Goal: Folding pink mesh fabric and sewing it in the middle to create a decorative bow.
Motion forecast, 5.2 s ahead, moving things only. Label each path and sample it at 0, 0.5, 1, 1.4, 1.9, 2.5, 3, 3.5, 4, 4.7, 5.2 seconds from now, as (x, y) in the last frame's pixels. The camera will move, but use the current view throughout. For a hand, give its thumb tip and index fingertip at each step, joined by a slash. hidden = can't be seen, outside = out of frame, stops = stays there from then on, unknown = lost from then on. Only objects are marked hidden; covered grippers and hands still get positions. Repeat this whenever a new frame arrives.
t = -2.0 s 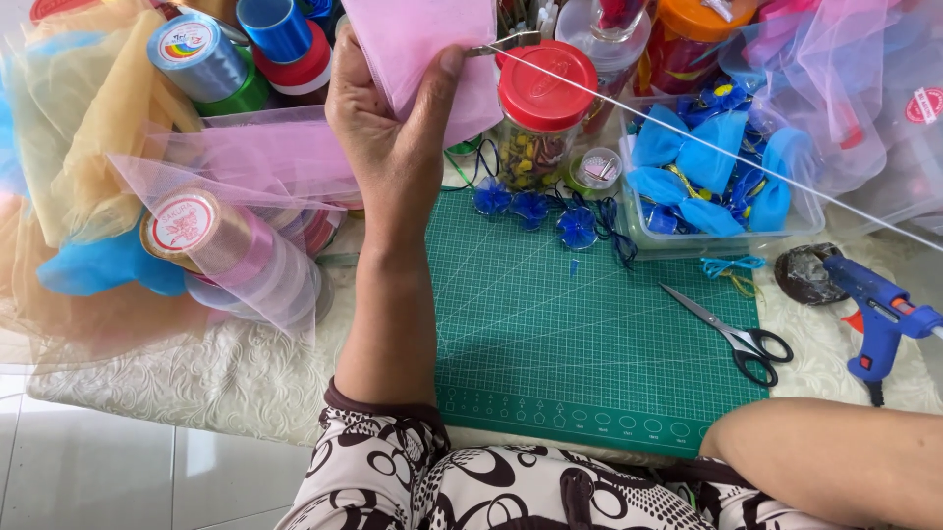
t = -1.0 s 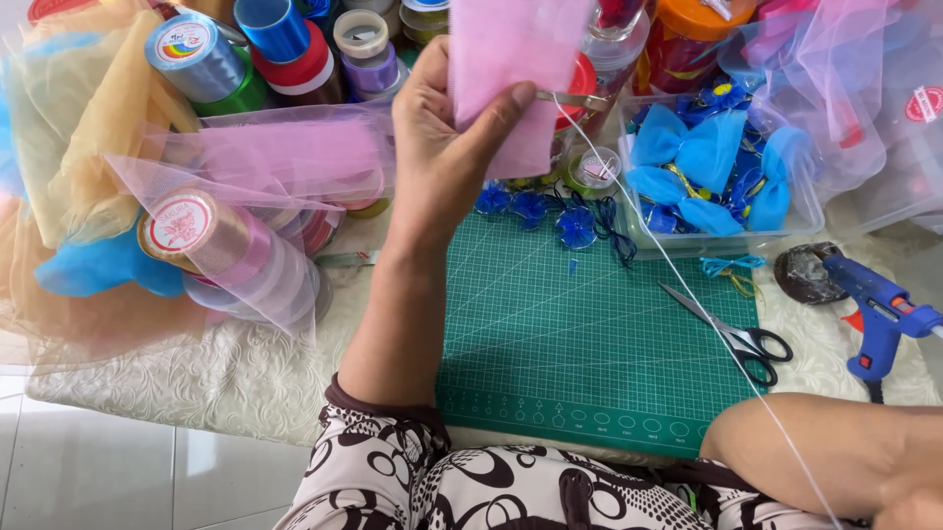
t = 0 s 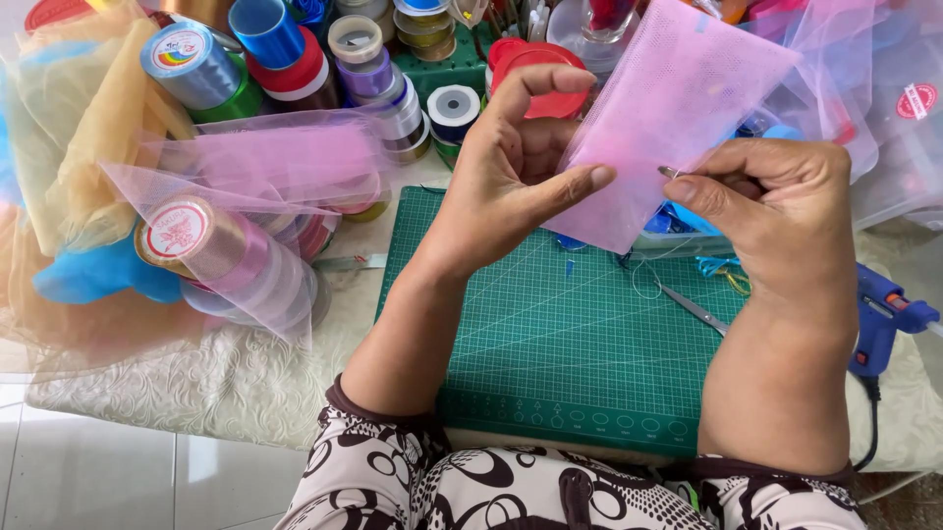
folded pink mesh fabric: (666, 121) (666, 122) (657, 126) (647, 133) (643, 153) (650, 163) (623, 140) (613, 119) (623, 124) (626, 128) (629, 132)
small metal clip: (672, 174) (676, 173) (675, 173) (665, 178) (669, 209) (657, 195) (645, 182) (638, 154) (639, 163) stops
left hand: (610, 170)/(589, 99) (611, 177)/(599, 135) (610, 196)/(592, 158) (605, 175)/(578, 173) (610, 173)/(586, 174) (623, 188)/(613, 150) (605, 166)/(545, 178) (596, 141)/(557, 154) (602, 149)/(565, 158) (603, 153)/(566, 165) (607, 159)/(549, 173)
right hand: (664, 185)/(682, 174) (667, 186)/(685, 175) (669, 184)/(685, 178) (659, 189)/(675, 179) (675, 202)/(668, 181) (626, 198)/(645, 183) (704, 158)/(690, 143) (659, 173)/(664, 148) (654, 167)/(656, 162) stops

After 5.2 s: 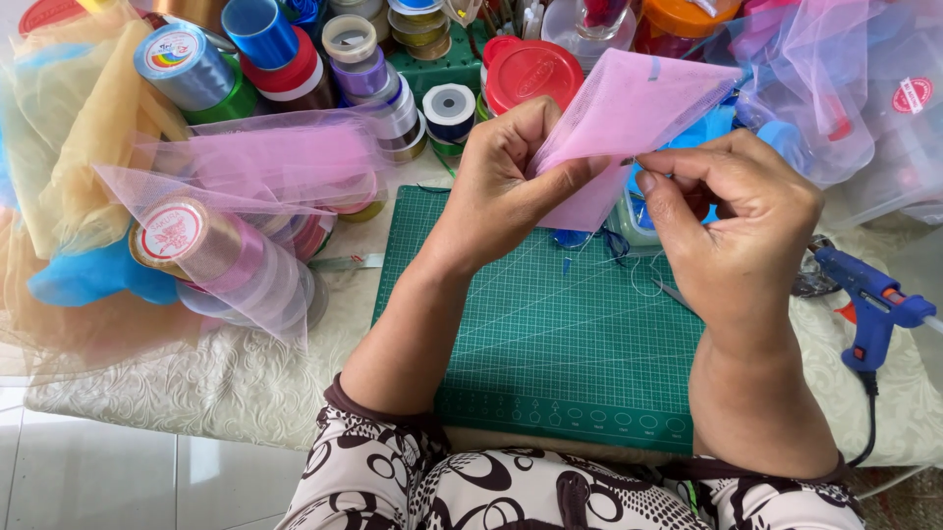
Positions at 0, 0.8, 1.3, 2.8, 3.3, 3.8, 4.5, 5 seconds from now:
folded pink mesh fabric: (622, 130) (626, 141) (616, 129) (605, 129) (602, 126) (590, 124) (556, 105) (557, 100)
small metal clip: (628, 162) (628, 168) (628, 172) (634, 183) (630, 179) (629, 186) (677, 151) hidden
needle with white thread: (642, 265) (642, 265) (639, 265) (652, 261) (647, 267) (617, 248) (583, 222) (584, 227)
left hand: (600, 156)/(542, 171) (605, 166)/(568, 180) (597, 150)/(565, 158) (587, 154)/(584, 133) (583, 152)/(576, 131) (572, 150)/(563, 132) (543, 125)/(539, 101) (546, 120)/(533, 118)
right hand: (648, 164)/(647, 157) (646, 159)/(643, 166) (636, 166)/(643, 168) (703, 149)/(683, 149) (651, 187)/(639, 168) (655, 192)/(650, 182) (685, 165)/(700, 145) (611, 152)/(611, 126)

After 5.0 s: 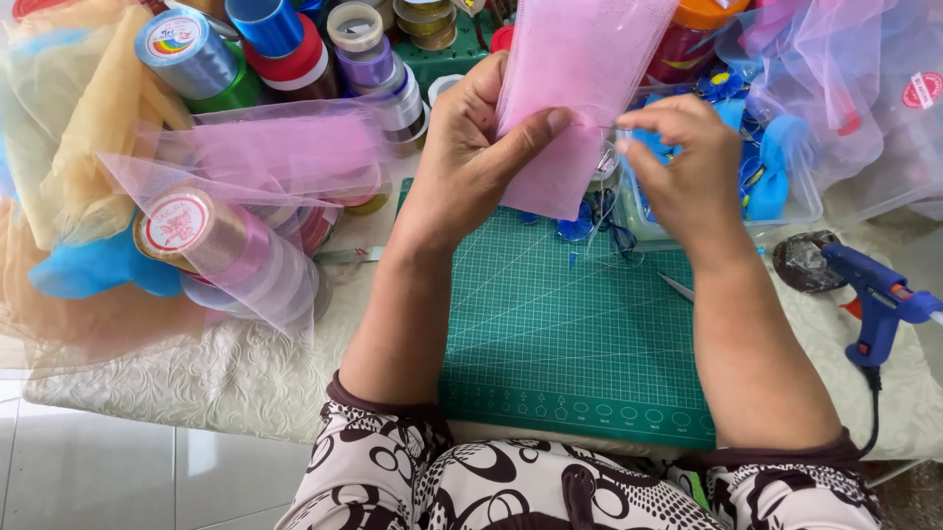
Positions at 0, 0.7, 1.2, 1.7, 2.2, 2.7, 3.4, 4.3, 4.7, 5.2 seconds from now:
folded pink mesh fabric: (575, 91) (606, 106) (607, 109) (616, 100) (624, 97) (624, 119) (609, 137) (608, 134) (610, 135) (614, 127)
needle with white thread: (600, 221) (608, 230) (610, 232) (604, 225) (613, 222) (615, 225) (609, 235) (620, 232) (620, 233) (607, 243)
left hand: (563, 111)/(549, 110) (595, 122)/(555, 140) (600, 128)/(566, 144) (601, 119)/(565, 123) (600, 120)/(591, 113) (607, 130)/(595, 138) (594, 137)/(551, 146) (592, 143)/(576, 111) (595, 141)/(580, 99) (601, 132)/(580, 73)
right hand: (620, 146)/(621, 120) (629, 145)/(651, 131) (633, 147)/(661, 118) (637, 142)/(655, 92) (635, 123)/(663, 84) (627, 120)/(647, 111) (617, 164)/(606, 137) (623, 163)/(612, 151) (624, 162)/(617, 147) (621, 157)/(616, 142)

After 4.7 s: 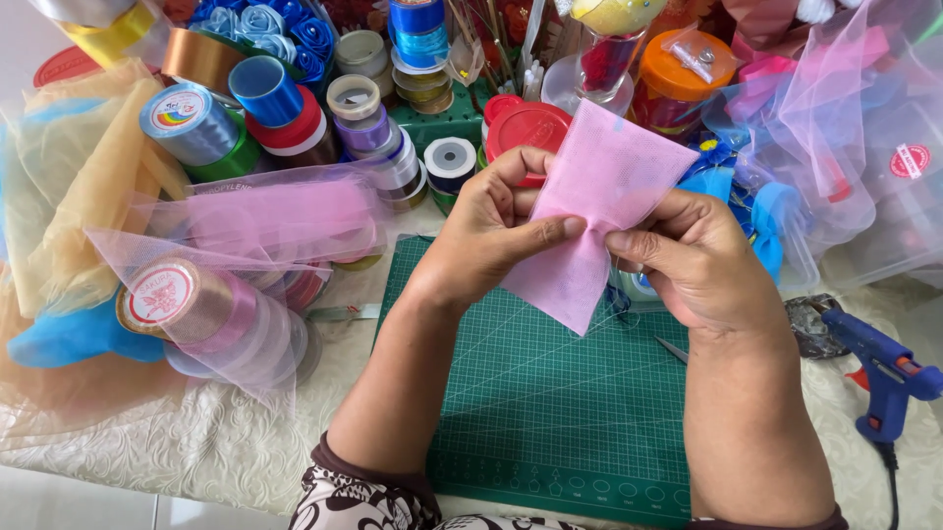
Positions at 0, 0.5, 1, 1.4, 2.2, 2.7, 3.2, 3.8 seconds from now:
folded pink mesh fabric: (595, 215) (599, 207) (598, 201) (599, 191) (604, 189) (603, 197) (598, 206) (605, 205)
needle with white thread: (607, 312) (595, 322) stops
left hand: (579, 225)/(564, 182) (585, 216)/(563, 159) (574, 211)/(558, 152) (574, 206)/(553, 151) (579, 199)/(555, 155) (578, 201)/(552, 145) (571, 211)/(548, 174) (575, 215)/(582, 192)
right hand: (611, 239)/(604, 223) (608, 233)/(603, 218) (613, 231)/(609, 222) (605, 215)/(604, 204) (606, 214)/(606, 195) (607, 220)/(601, 201) (606, 234)/(596, 204) (612, 235)/(602, 211)

